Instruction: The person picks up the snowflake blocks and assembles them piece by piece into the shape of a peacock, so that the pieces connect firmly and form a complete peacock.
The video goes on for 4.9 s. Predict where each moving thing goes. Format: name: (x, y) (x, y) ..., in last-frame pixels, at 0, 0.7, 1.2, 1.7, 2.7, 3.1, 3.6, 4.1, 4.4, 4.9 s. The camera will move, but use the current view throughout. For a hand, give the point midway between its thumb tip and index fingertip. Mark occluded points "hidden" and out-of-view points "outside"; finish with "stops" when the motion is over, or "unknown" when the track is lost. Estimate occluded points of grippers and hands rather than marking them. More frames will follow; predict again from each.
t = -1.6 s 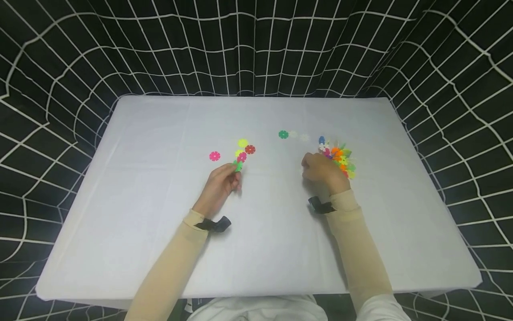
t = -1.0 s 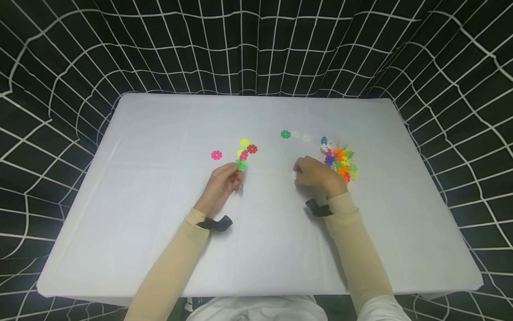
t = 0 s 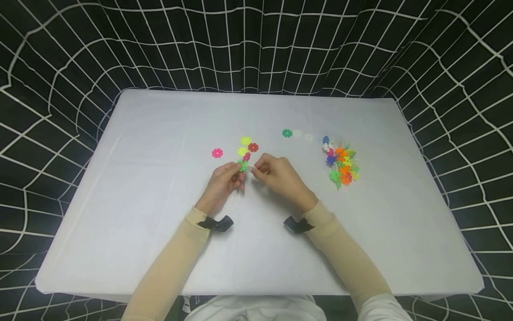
joined light green and pink snowflake blocks: (245, 162) (243, 162) (237, 157) (230, 157) (227, 156) (227, 155) (227, 155) (228, 157) stops
white snowflake block: (253, 169) (243, 171) (238, 166) (236, 166) (233, 165) (232, 165) (232, 165) (234, 167) stops
red snowflake block: (253, 147) (253, 147) (252, 147) (246, 162) stops
left hand: (248, 169) (245, 167) (240, 165) (233, 160) (231, 160) (230, 159) (229, 159) (232, 161) stops
right hand: (258, 172) (250, 170) (258, 147) (251, 162) (248, 166) (248, 165) (247, 165) (248, 166) stops

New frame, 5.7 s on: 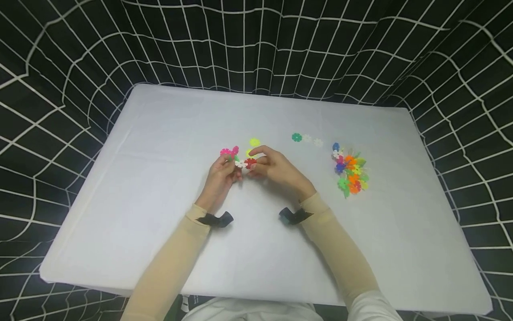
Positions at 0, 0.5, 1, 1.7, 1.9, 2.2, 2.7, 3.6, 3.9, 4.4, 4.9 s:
large multicolored snowflake block assembly: (350, 170) (350, 170) (350, 170) (350, 170) (350, 170) (350, 170) (350, 170) (350, 170) (350, 170) (343, 169) (333, 161)
red snowflake block: (250, 162) (247, 157) (242, 155) (244, 155) (245, 156) (244, 157) (243, 156) (244, 165) stops
yellow snowflake block: (250, 152) (252, 153) (254, 162) (247, 163) (247, 164) (247, 165) (246, 164) (242, 172) stops
right hand: (256, 161) (257, 154) (258, 163) (251, 167) (253, 169) (252, 169) (251, 168) (307, 149) (348, 156) (345, 163) (343, 166)

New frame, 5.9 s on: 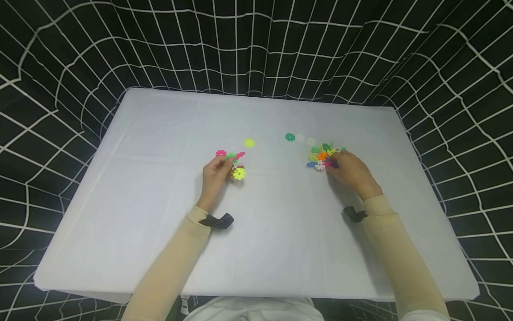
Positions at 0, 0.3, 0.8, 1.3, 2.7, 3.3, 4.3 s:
large multicolored snowflake block assembly: (325, 157) (323, 147) (300, 141) (277, 156) (276, 159) (274, 160) (270, 164)
joined light green and pink snowflake blocks: (236, 156) (236, 156) (238, 157) (253, 163) (255, 166) (257, 167) (255, 170)
white snowflake block: (235, 166) (235, 166) (237, 167) (250, 174) (252, 177) stops
yellow snowflake block: (239, 174) (239, 174) (240, 175) (252, 183) (255, 187) (256, 188) (258, 189)
left hand: (239, 161) (239, 160) (241, 161) (254, 168) (258, 171) (259, 172) (260, 176)
right hand: (335, 164) (332, 156) (309, 144) (283, 167) (283, 172) (282, 174) (278, 175)

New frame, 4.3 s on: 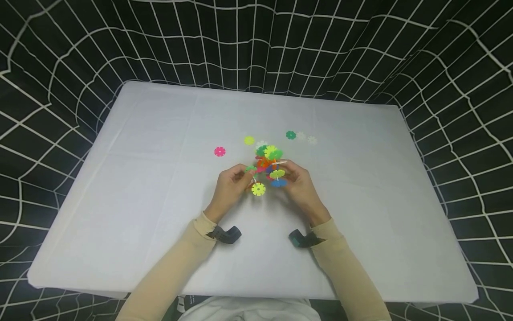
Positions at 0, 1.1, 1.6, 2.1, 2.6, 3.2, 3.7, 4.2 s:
large multicolored snowflake block assembly: (270, 164) (327, 149) (346, 149) (350, 152) (350, 157) stops
joined light green and pink snowflake blocks: (255, 169) (303, 157) (320, 154) (323, 156) (326, 158) stops
left hand: (260, 175) (253, 170) (253, 170) (253, 170) (252, 170) (252, 169) (251, 168) (226, 146)
right hand: (278, 175) (330, 152) (352, 149) (355, 154) (356, 163) (392, 166) (338, 125) (301, 130)

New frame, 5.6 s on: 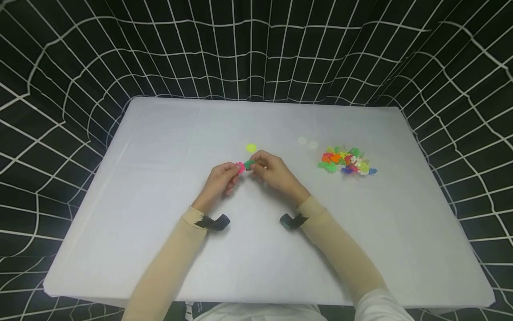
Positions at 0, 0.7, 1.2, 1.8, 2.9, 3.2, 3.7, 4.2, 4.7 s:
yellow snowflake block: (251, 148) (251, 148) (251, 148) (250, 147) (244, 171) (244, 171) (245, 173) (240, 175) (237, 178)
dark green snowflake block: (249, 164) (247, 169) (246, 163) (246, 159) (240, 158) (239, 159) (242, 161) (244, 162) (245, 166)
right hand: (255, 166) (255, 170) (282, 147) (257, 145) (254, 175) (254, 175) (254, 175) (247, 178) (290, 144)

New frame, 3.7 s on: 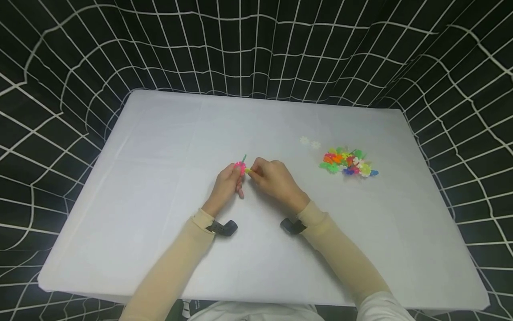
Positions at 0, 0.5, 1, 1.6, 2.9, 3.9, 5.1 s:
white snowflake block: (305, 140) (305, 140) (305, 139) (306, 139) (256, 175) (253, 177) (255, 169)
right hand: (256, 174) (249, 177) (294, 143) (311, 139) (259, 177) (255, 181) (288, 178)

